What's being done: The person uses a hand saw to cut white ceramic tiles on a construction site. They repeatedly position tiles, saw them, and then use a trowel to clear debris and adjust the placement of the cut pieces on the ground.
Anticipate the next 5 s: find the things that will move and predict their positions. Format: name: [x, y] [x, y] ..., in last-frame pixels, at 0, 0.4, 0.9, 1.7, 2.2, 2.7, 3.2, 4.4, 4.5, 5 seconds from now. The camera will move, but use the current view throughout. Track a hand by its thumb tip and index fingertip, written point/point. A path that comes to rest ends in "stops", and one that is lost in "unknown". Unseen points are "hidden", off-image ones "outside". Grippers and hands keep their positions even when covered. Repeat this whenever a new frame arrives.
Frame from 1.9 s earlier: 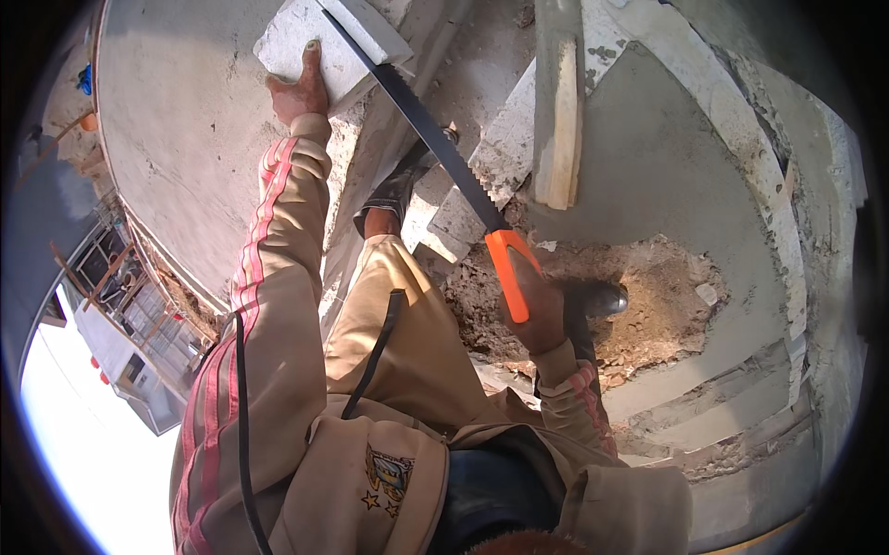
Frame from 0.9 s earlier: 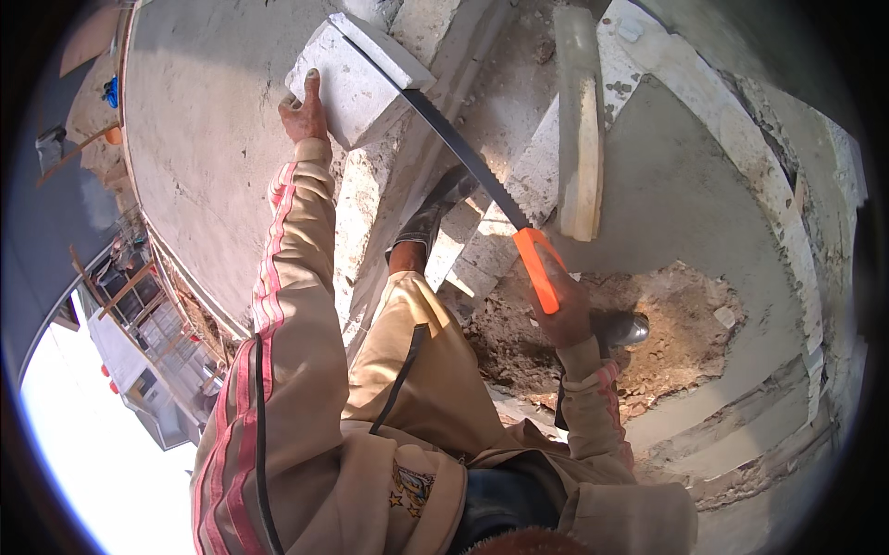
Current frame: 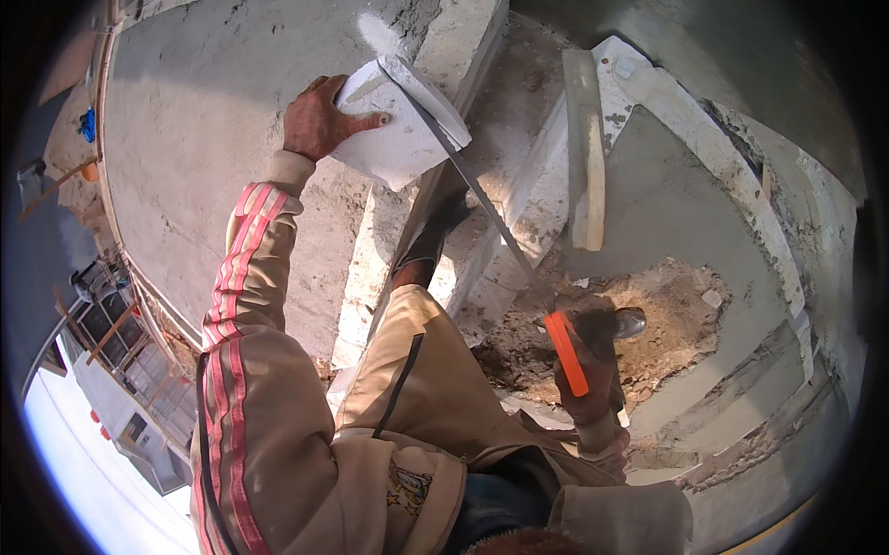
hand saw with orange handle: [503, 233] [501, 265] [510, 283] [517, 270] [501, 257] [491, 241] [433, 171] [431, 183] [409, 133] [408, 136]
large white block: [396, 125] [403, 123] [403, 118] [411, 119] [407, 119] [397, 123] [385, 111] [389, 114] [388, 109] [384, 116]
left hand: [387, 127]/[351, 81] [391, 135]/[354, 84] [405, 133]/[366, 85] [413, 138]/[370, 85] [399, 134]/[367, 78] [390, 127]/[362, 75] [381, 125]/[347, 78] [387, 133]/[349, 86] [392, 132]/[355, 85] [385, 135]/[347, 87]
right hand: [559, 363]/[568, 334] [538, 418]/[549, 386] [537, 432]/[554, 401] [550, 432]/[565, 407] [539, 416]/[555, 387] [535, 399]/[547, 373] [495, 316]/[510, 261] [487, 330]/[494, 278] [467, 273]/[472, 215] [480, 266]/[480, 204]

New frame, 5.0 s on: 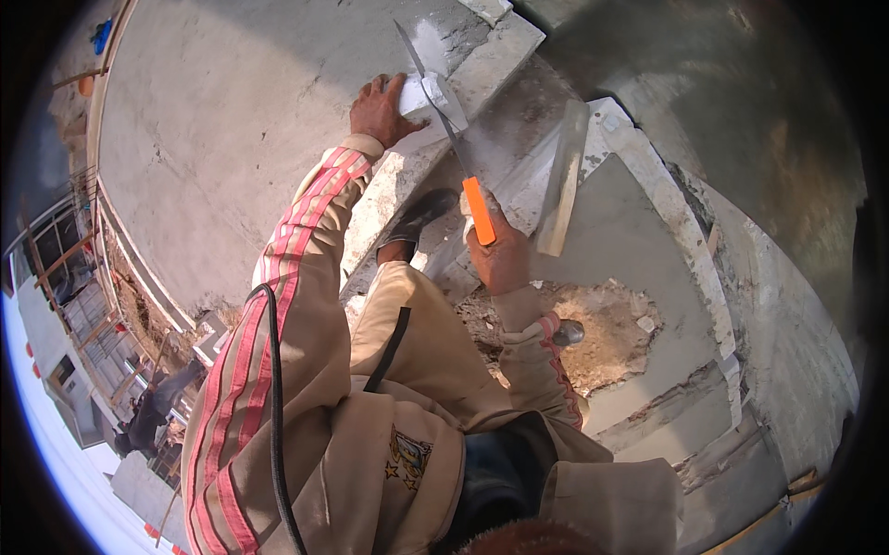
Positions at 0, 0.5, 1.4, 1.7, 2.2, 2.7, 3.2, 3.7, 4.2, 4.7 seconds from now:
hand saw with orange handle: [449, 129] [465, 147] [475, 153] [488, 172] [481, 154] [484, 163] [491, 183] [498, 199] [508, 190] [556, 193]
large white block: [424, 108] [424, 109] [420, 111] [415, 110] [410, 106] [408, 106] [403, 109] [400, 107] [377, 119] [518, 245]
left hand: [420, 124]/[403, 76] [419, 117]/[403, 71] [419, 115]/[400, 68] [410, 111]/[392, 64] [405, 106]/[389, 61] [400, 101]/[387, 58] [395, 99]/[380, 58] [395, 103]/[377, 58] [362, 114]/[341, 85] [506, 225]/[497, 194]
right hand: [475, 239]/[487, 193] [486, 253]/[497, 217] [491, 245]/[504, 210] [504, 271]/[516, 238] [503, 249]/[505, 218] [497, 250]/[502, 225] [506, 275]/[515, 249] [513, 311]/[524, 291] [457, 286]/[475, 263] [539, 315]/[547, 305]

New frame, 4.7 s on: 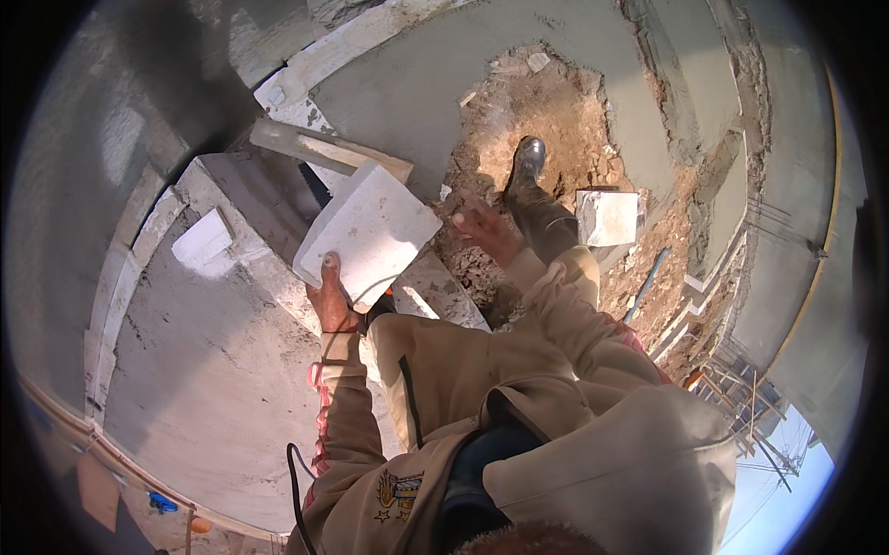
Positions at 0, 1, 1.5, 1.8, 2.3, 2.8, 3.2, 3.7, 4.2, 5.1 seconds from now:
large white block: [367, 234] [500, 116] [496, 105] [495, 102] [524, 98] [517, 109] [491, 121] [491, 113] stops
left hand: [331, 255]/[316, 245] [502, 150]/[483, 113] [503, 136]/[478, 106] [501, 132]/[478, 94] [503, 115]/[518, 74] [523, 138]/[497, 101] [497, 147]/[474, 116] [485, 130]/[467, 111] [515, 97]/[516, 84] [509, 101]/[505, 88]
right hand: [457, 219]/[461, 197] [506, 113]/[497, 134] [501, 105]/[502, 120] [503, 107]/[496, 121] [514, 104]/[500, 116] [521, 123]/[527, 124] [495, 130]/[496, 128] [492, 116]/[494, 113] [480, 115]/[502, 110] [473, 117]/[495, 115]

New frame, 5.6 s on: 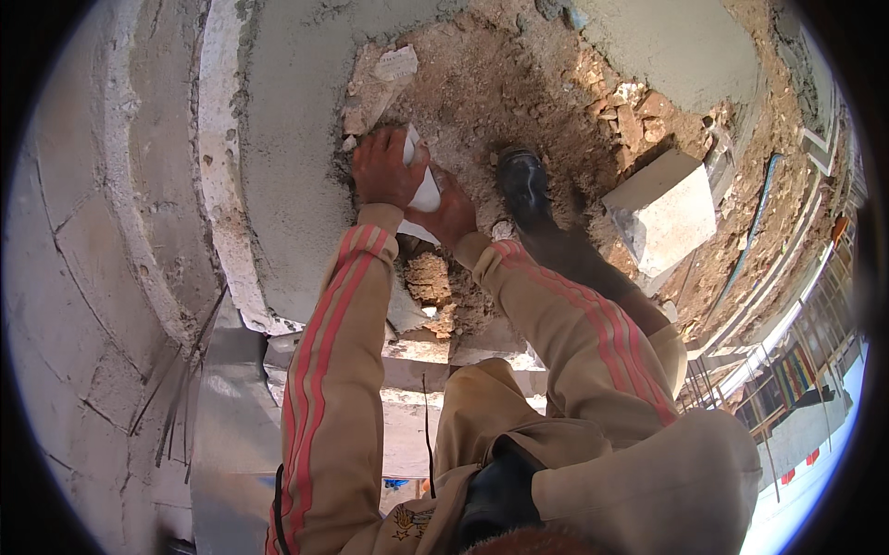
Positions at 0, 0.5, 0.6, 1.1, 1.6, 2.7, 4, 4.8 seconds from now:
hand saw with orange handle: hidden hidden hidden hidden hidden [382, 337] [382, 337] [417, 256]
large white block: [421, 183] [412, 172] [411, 163] [429, 150] [485, 267] [380, 389] [380, 380] [374, 393]
left hand: [423, 140]/[404, 126] [384, 150]/[365, 136] [364, 193]/[347, 177] [407, 316]/[392, 307] [459, 302]/[439, 276] [385, 417]/[374, 403] [379, 400]/[368, 389] [390, 402]/[352, 410]
right hand: [404, 208]/[434, 159] [409, 206]/[438, 161] [415, 200]/[443, 159] [428, 192]/[474, 132] [515, 319]/[508, 271] [473, 365]/[472, 343] [458, 380]/[458, 366] [465, 287]/[471, 269]

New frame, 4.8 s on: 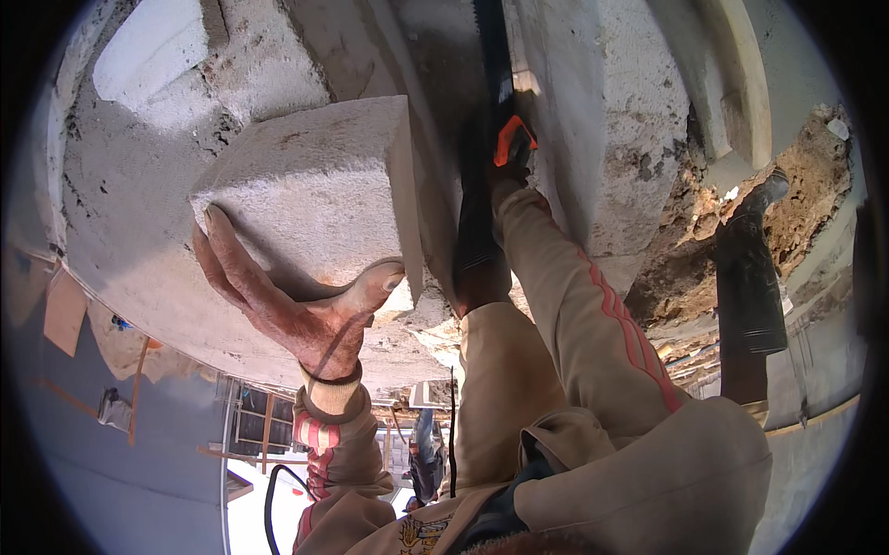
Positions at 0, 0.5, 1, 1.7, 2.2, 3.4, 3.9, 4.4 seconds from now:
hand saw with orange handle: [499, 76] [492, 74] [610, 309] [771, 417] [705, 382] [709, 346] stops
large white block: [317, 201] [320, 229] [349, 232] [361, 226] stops
trowel with wooden handle: hidden hidden hidden hidden [660, 395] [647, 349] [722, 405] [775, 109]
left hand: [410, 270]/[223, 212] [390, 242]/[233, 199] [373, 205]/[230, 158] [555, 195]/outside unknown
right hand: [487, 164]/[511, 154] [475, 198]/[502, 174] [602, 407]/[624, 359] [699, 486]/[700, 476] [676, 413]/[674, 406] [649, 322]/[641, 315] [700, 400]/[700, 391] [747, 125]/[727, 133]

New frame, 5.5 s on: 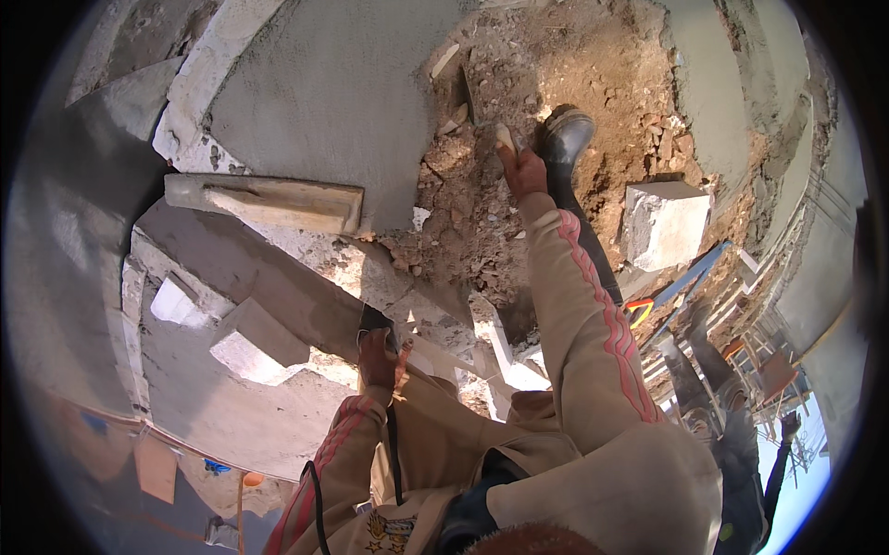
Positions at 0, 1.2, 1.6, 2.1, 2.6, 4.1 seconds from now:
trowel with wooden handle: [478, 111] [481, 105] [493, 76] [511, 74] [523, 114] [522, 202]
left hand: [408, 345]/[386, 329] [409, 344]/[388, 329] [411, 345]/[389, 330] [408, 343]/[388, 331] [409, 344]/[387, 331] [363, 364]/[343, 350]
right hand: [504, 143]/[520, 157] [508, 139]/[526, 145] [510, 118]/[523, 133] [512, 111]/[519, 128] [519, 151]/[530, 156] [553, 190]/[551, 196]

